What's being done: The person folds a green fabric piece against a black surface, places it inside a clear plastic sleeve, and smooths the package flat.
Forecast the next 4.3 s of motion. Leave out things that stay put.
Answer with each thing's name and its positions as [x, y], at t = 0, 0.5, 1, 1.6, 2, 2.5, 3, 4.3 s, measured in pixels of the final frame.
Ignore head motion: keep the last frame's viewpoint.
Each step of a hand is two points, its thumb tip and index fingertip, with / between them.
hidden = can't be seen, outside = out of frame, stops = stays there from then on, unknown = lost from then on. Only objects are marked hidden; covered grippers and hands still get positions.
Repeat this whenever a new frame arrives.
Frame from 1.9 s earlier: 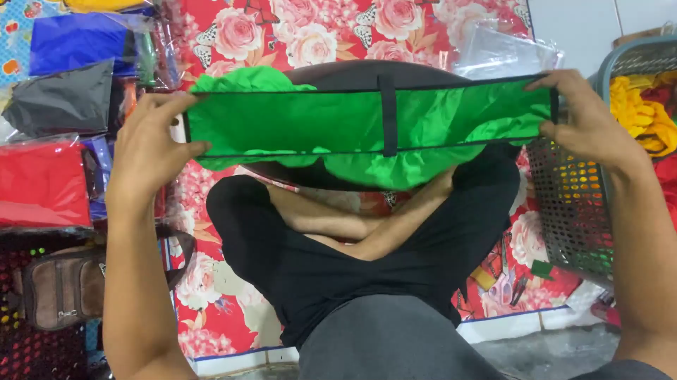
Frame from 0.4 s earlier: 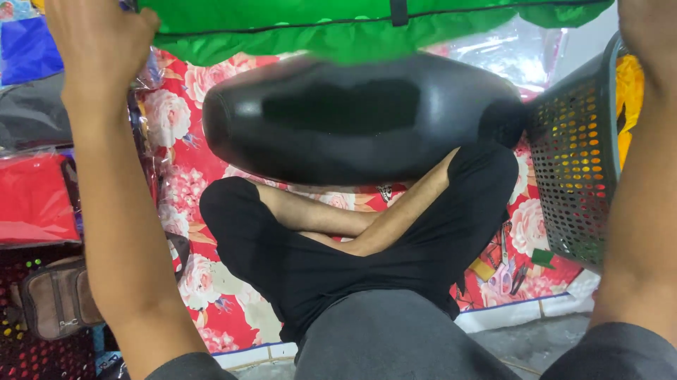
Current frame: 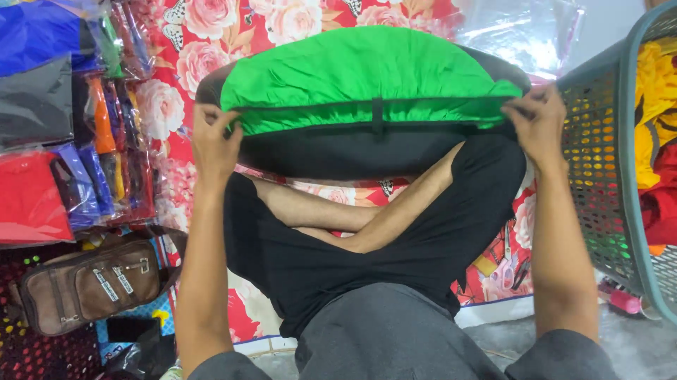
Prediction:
left hand: [234, 121]/[237, 114] [227, 142]/[225, 138] [238, 152]/[233, 146] [309, 163]/[302, 156] [380, 146]/[377, 142] [377, 147]/[376, 140] [378, 137]/[376, 130] [374, 115]/[372, 118]
right hand: [506, 103]/[509, 99] [501, 122]/[508, 111] [497, 136]/[503, 123] [425, 128]/[422, 119] [389, 132]/[386, 123] [388, 130]/[385, 123] [396, 121]/[392, 117] [384, 135]/[381, 128]

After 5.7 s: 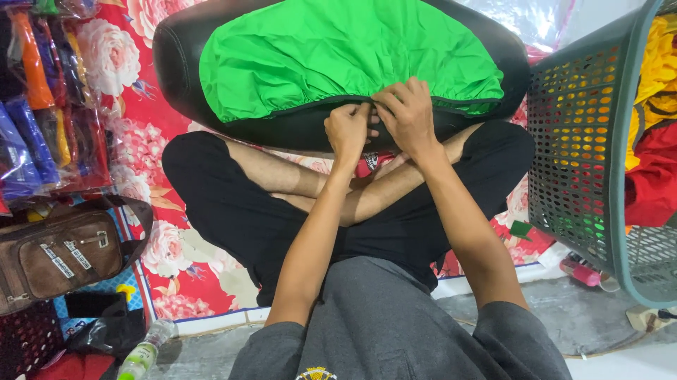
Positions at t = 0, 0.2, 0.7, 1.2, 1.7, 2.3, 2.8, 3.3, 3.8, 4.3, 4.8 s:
green fabric cover with black trim: [351, 55] [353, 55] [353, 56] [350, 54] [359, 53] [368, 54] [364, 60] [376, 55] [367, 57] [327, 59] [301, 62]
left hand: [370, 103]/[374, 110] [363, 110]/[364, 106] [252, 128]/[223, 130] [222, 135]/[214, 132] [269, 146]/[252, 139] [374, 107]/[382, 97] [379, 102]/[384, 98] [376, 101]/[380, 100] [377, 101]/[381, 98] [375, 118]/[380, 99] [381, 127]/[382, 106]
right hand: [376, 95]/[375, 98] [375, 97]/[375, 100] [372, 98]/[373, 97] [376, 93]/[375, 98] [375, 95]/[376, 98] [384, 101]/[384, 99] [507, 109]/[510, 93] [524, 114]/[556, 100] [516, 128]/[526, 114] [408, 65]/[408, 53] [272, 132]/[247, 122]

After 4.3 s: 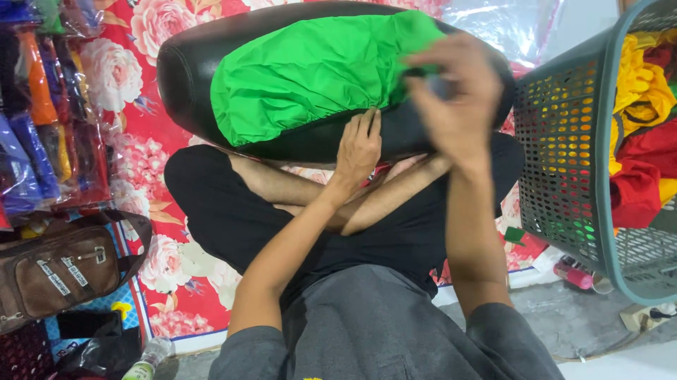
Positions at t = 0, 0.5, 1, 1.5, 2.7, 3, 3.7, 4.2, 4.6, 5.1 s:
green fabric cover with black trim: [330, 72] [302, 76] [302, 74] [302, 75] [299, 75] [298, 74] [297, 76] [297, 78] [297, 76] [292, 85]
left hand: [374, 127]/[378, 110] [379, 137]/[380, 116] [379, 139]/[377, 117] [381, 139]/[380, 123] [371, 119]/[362, 118] [371, 104]/[353, 111] [361, 106]/[362, 111] [352, 114]/[346, 122] [235, 128]/[245, 133] [243, 151]/[243, 154]
right hand: [409, 75]/[410, 63] [274, 143]/[250, 133] [278, 132]/[270, 121] [371, 100]/[366, 94] [368, 101]/[378, 89] [377, 99]/[375, 88] [360, 106]/[373, 96] [361, 108]/[370, 102] stops

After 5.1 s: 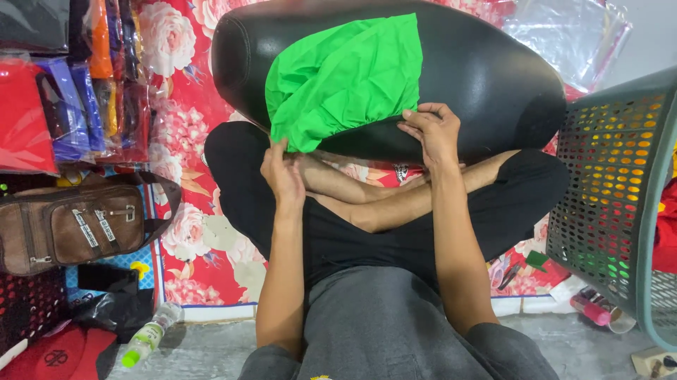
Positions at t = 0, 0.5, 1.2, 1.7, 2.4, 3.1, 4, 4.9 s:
green fabric cover with black trim: [344, 78] [344, 81] [348, 81] [396, 73] [421, 83] [424, 80] [415, 81] [421, 82]
left hand: [285, 136]/[283, 140] [285, 113]/[282, 118] [256, 105]/[270, 110] [324, 69]/[320, 76] [336, 57]/[349, 30] [348, 35]/[354, 22] [331, 54]/[327, 42] [340, 25]/[327, 58]
right hand: [405, 112]/[420, 108] [404, 113]/[420, 108] [412, 112]/[427, 107] [453, 119]/[466, 122] [421, 153]/[430, 163] [421, 153]/[428, 164] [418, 149]/[426, 164] [417, 150]/[424, 164]

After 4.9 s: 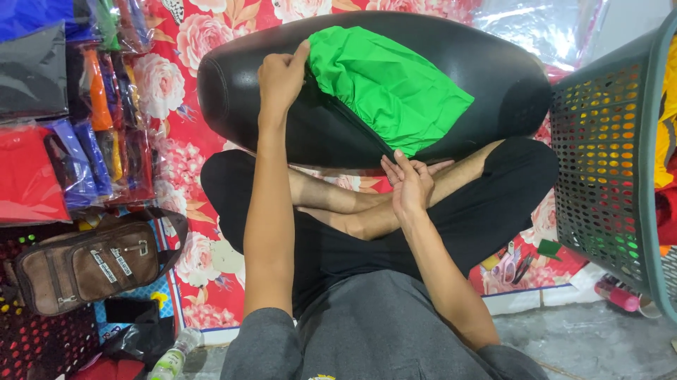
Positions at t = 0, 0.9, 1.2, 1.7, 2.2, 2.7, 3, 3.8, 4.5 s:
green fabric cover with black trim: [389, 89] [382, 88] [380, 89] [383, 89] [368, 79] [356, 82] [358, 83] [365, 91] [373, 95]
left hand: [303, 49]/[294, 81] [295, 50]/[299, 62] [294, 56]/[292, 68] [301, 70]/[293, 67] [286, 78]/[274, 66] [314, 153]/[299, 154] [316, 153]/[300, 154] [343, 163]/[324, 128] [365, 136]/[350, 148]
right hand: [399, 154]/[408, 166] [395, 152]/[405, 160] [394, 150]/[406, 160] [397, 153]/[403, 159] [414, 132]/[426, 133] [423, 90]/[432, 76] [363, 149]/[353, 133] [376, 152]/[377, 137] [405, 133]/[400, 138]

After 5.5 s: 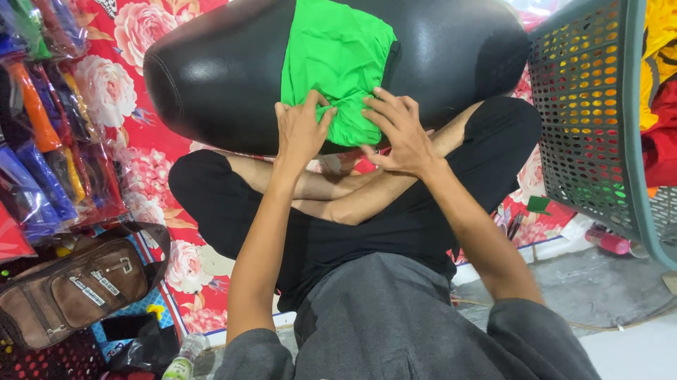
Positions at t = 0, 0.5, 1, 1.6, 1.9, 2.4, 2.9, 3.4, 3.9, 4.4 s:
green fabric cover with black trim: [337, 70] [340, 65] [344, 49] [344, 46] [346, 47] [344, 65] stops
left hand: [335, 111]/[323, 108] [342, 148]/[333, 93] [325, 49]/[302, 60] [326, 40]/[309, 56] [327, 34]/[297, 53] [321, 60]/[309, 65] [306, 70]/[315, 43] [292, 68]/[306, 53] [377, 71]/[369, 33] [379, 71]/[377, 33]
right hand: [360, 145]/[363, 113] [372, 124]/[370, 100] [388, 50]/[398, 52] [394, 39]/[395, 59] [396, 35]/[393, 49] [390, 37]/[404, 43] [402, 36]/[408, 50] [401, 35]/[411, 52] [406, 33]/[406, 51] [406, 31]/[402, 42]

